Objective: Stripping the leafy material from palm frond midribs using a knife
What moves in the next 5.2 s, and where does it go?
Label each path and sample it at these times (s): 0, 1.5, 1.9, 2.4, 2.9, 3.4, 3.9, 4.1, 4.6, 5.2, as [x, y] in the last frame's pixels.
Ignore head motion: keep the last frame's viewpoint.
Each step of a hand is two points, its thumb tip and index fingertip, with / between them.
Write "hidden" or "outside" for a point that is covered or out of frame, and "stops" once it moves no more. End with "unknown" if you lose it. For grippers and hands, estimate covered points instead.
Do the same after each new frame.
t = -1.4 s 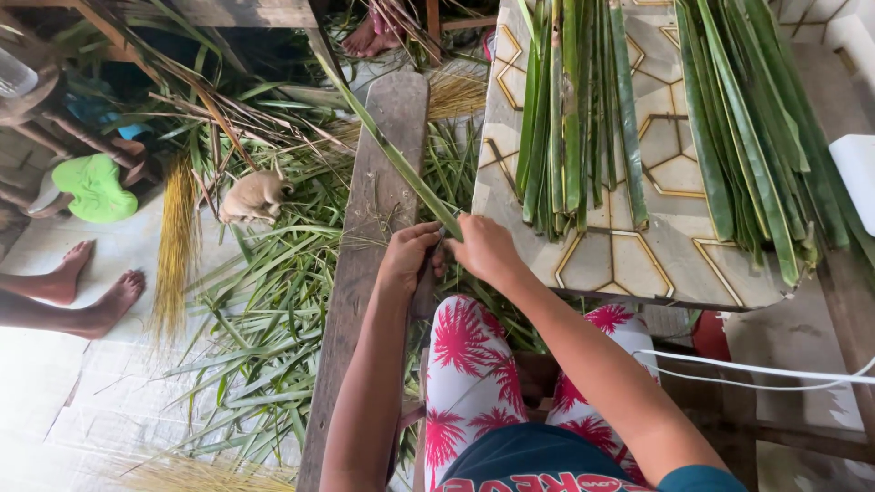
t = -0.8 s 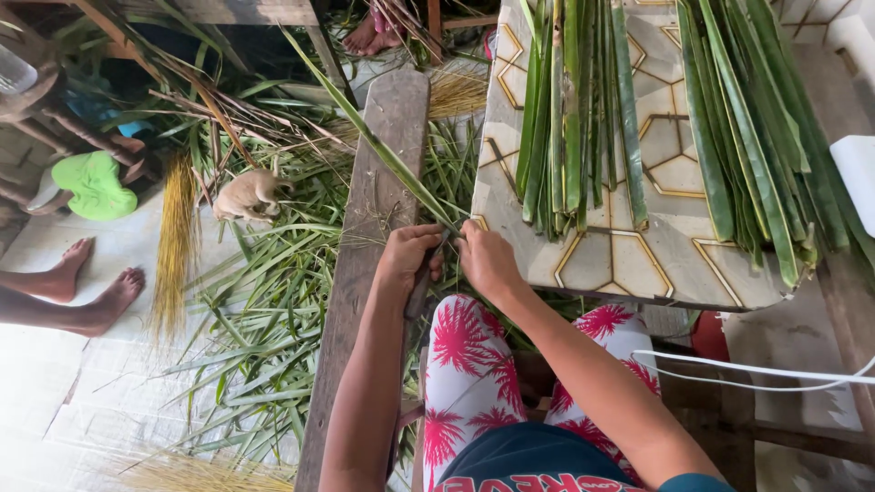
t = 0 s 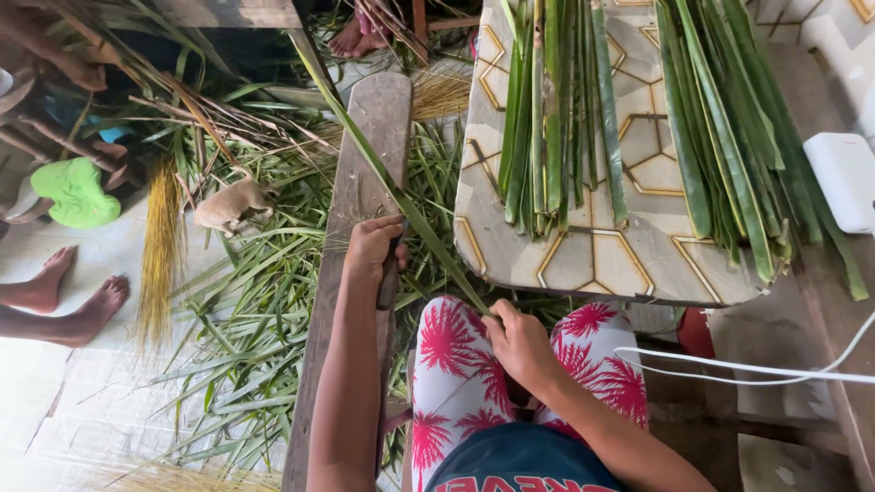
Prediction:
small knife with dark handle: [390, 273] [334, 177] [296, 170] [283, 166] [264, 167] [435, 262] [447, 269] [442, 269] [362, 263] [393, 183]
palm leaflet midrib: [396, 194] [452, 252] [449, 265] [443, 264] [459, 262] [486, 183] [454, 175] [458, 169] [454, 223] [431, 201]
green palm leaf strip: hidden hidden hidden hidden hidden [440, 201] [428, 198] [431, 199] [439, 225] [446, 202]
left hand: [401, 226]/[402, 220] [343, 143]/[350, 145] [301, 136]/[302, 131] [286, 130]/[294, 127] [266, 112]/[268, 122] [475, 252]/[465, 265] [475, 263]/[470, 272] [469, 260]/[462, 270] [377, 233]/[379, 243] [403, 147]/[401, 154]
right hand: [483, 323]/[488, 324] [575, 405]/[583, 418] [581, 418]/[589, 432] [585, 413]/[591, 433] [568, 393]/[574, 414] [496, 294]/[498, 302] [474, 287]/[476, 295] [466, 288]/[467, 293] [449, 319]/[446, 315] [450, 322]/[446, 327]

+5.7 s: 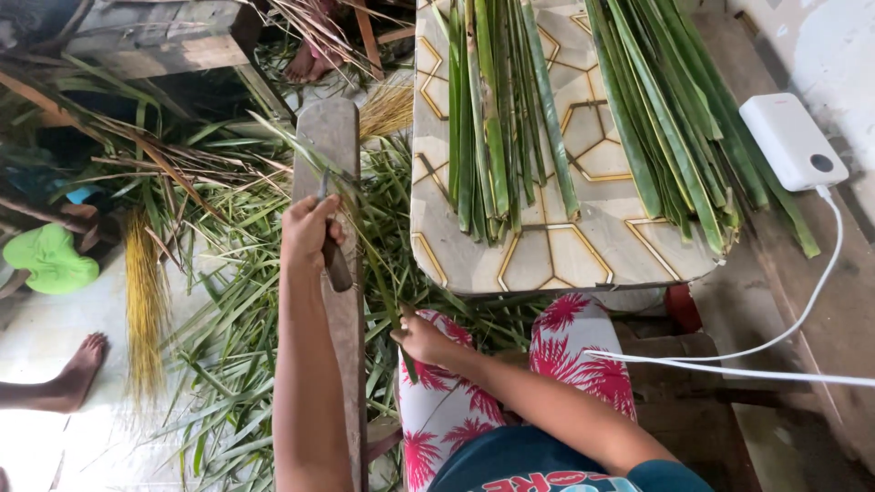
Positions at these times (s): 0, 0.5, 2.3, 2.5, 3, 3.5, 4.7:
small knife with dark handle: [331, 239] [260, 280] [301, 268] [302, 264] [312, 260] [322, 262] [390, 307]
palm leaflet midrib: [353, 225] [265, 256] [289, 201] [297, 201] [294, 188] [324, 217] [427, 287]
green palm leaf strip: [369, 225] [347, 196] hidden hidden hidden hidden hidden
left hand: [332, 201]/[333, 204] [254, 238]/[265, 242] [313, 226]/[317, 234] [315, 223]/[320, 229] [323, 219]/[327, 224] [331, 216]/[333, 221] [415, 271]/[416, 275]
right hand: [398, 349]/[401, 322] [342, 355]/[317, 334] [322, 248]/[326, 210] [332, 204]/[355, 187] [343, 184]/[342, 219] [367, 259]/[360, 271] [441, 303]/[434, 300]

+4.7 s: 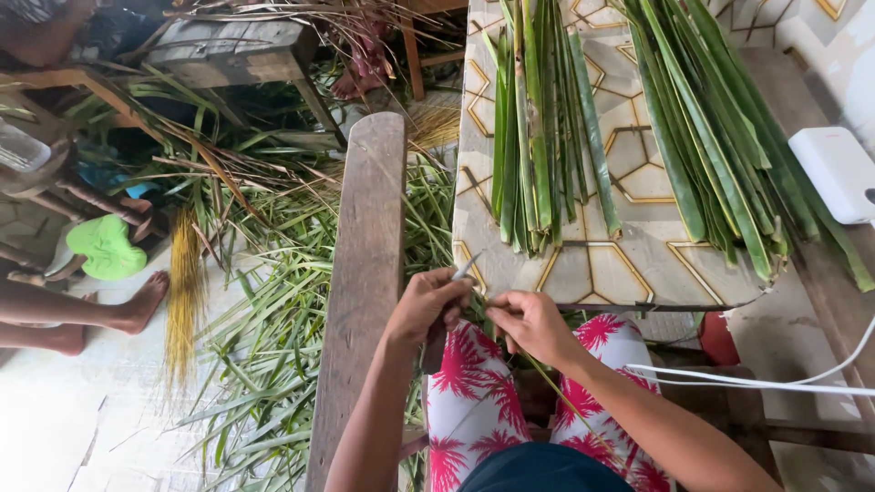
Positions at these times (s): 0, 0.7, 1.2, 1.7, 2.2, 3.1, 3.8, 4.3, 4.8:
small knife with dark handle: [442, 314] [432, 310] [438, 311] [434, 311] [430, 309] [393, 302] [375, 304] [334, 304] [403, 303]
palm leaflet midrib: [479, 298] [451, 275] [457, 273] [452, 273] [450, 272] [449, 290] [475, 328] [497, 345] [500, 315]
left hand: [468, 281]/[469, 285] [443, 274]/[448, 265] [450, 278]/[453, 270] [451, 280]/[454, 271] [446, 280]/[448, 271] [402, 266]/[404, 258] [385, 266]/[387, 260] [337, 264]/[335, 262] [408, 264]/[414, 249]
right hand: [493, 315]/[484, 311] [454, 280]/[452, 281] [457, 280]/[458, 283] [454, 280]/[459, 286] [456, 282]/[458, 285] [478, 319]/[476, 319] [520, 364]/[517, 364] [555, 390]/[558, 401] [500, 322]/[496, 322]

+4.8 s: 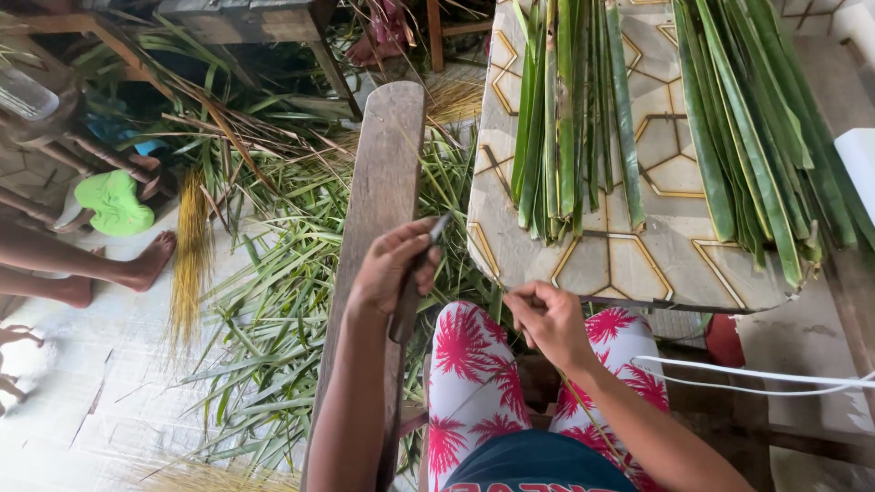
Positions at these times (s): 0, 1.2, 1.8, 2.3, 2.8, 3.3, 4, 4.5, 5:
small knife with dark handle: [414, 279] [444, 290] [426, 284] [438, 287] [445, 291] [439, 289] [411, 280] [383, 273] [331, 271]
palm leaflet midrib: [513, 298] [477, 259] [467, 256] [470, 249] [472, 249] [469, 253] [457, 259] [454, 276] [435, 279]
left hand: [422, 240]/[429, 225] [464, 261]/[473, 247] [443, 252]/[447, 242] [459, 259]/[464, 247] [462, 255]/[466, 244] [458, 257]/[461, 246] [424, 244]/[426, 237] [391, 237]/[395, 228] [330, 229]/[332, 219]
right hand: [511, 305]/[508, 305] [491, 255]/[485, 263] [478, 264]/[476, 271] [476, 257]/[473, 261] [478, 252]/[480, 251] [472, 252]/[472, 257] [469, 271]/[470, 276] [479, 293]/[481, 300] [463, 288]/[469, 297]

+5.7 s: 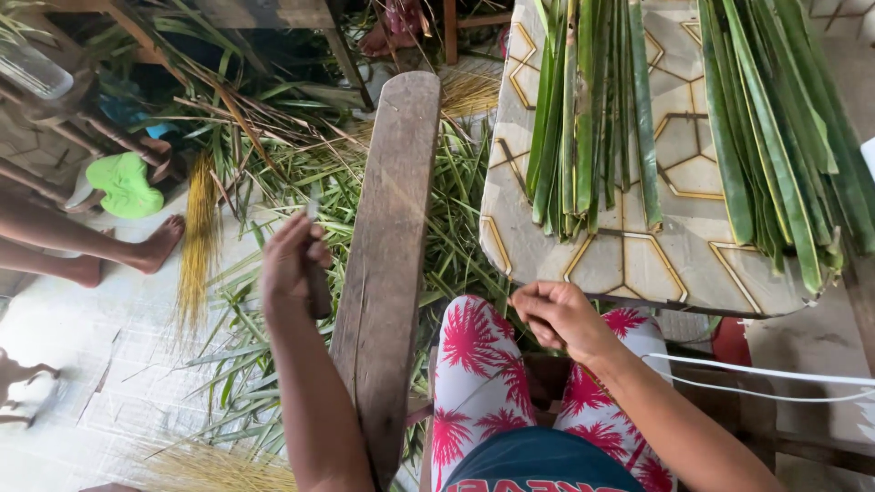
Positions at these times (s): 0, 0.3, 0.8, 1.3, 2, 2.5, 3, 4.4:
small knife with dark handle: [316, 267] [440, 277] [447, 281] [384, 264] [324, 259] [417, 276] [442, 282] [412, 277]
palm leaflet midrib: [485, 273] [482, 242] [483, 252] [470, 274] [494, 313] [485, 251] [479, 246] [478, 258]
left hand: [307, 223]/[308, 209] [454, 243]/[461, 230] [467, 249]/[473, 238] [392, 223]/[396, 212] [320, 219]/[321, 211] [431, 237]/[435, 227] [462, 247]/[468, 236] [429, 239]/[435, 225]
right hand: [516, 299]/[518, 308] [497, 252]/[496, 258] [496, 257]/[495, 259] [498, 303]/[497, 304] [536, 345]/[534, 347] [501, 274]/[501, 272] [487, 249]/[488, 248] [494, 268]/[491, 274]

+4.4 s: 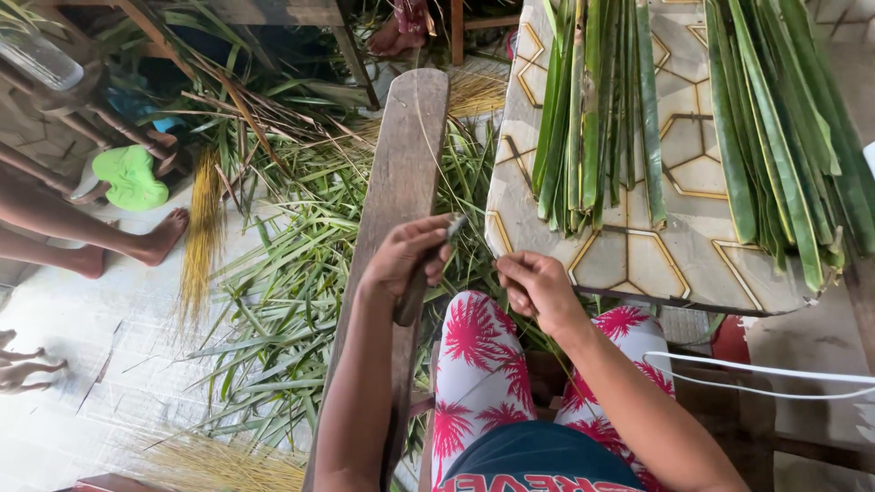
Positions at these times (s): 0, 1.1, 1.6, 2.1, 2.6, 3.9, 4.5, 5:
small knife with dark handle: [421, 269] [360, 257] [385, 265] [451, 278] [397, 260] [421, 268] [394, 257] [389, 261]
palm leaflet midrib: [487, 251] [483, 297] [500, 262] [489, 248] [483, 256] [470, 243] [465, 254] [476, 248]
left hand: [438, 232]/[444, 219] [361, 213]/[365, 197] [393, 214]/[398, 200] [469, 241]/[474, 233] [401, 215]/[405, 202] [439, 232]/[443, 224] [403, 223]/[408, 213] [397, 221]/[401, 212]
right hand: [502, 262]/[499, 268] [525, 322]/[526, 328] [523, 279]/[519, 284] [501, 259]/[496, 262] [510, 277]/[506, 282] [497, 270]/[492, 278] [518, 298]/[512, 301] [527, 294]/[522, 299]

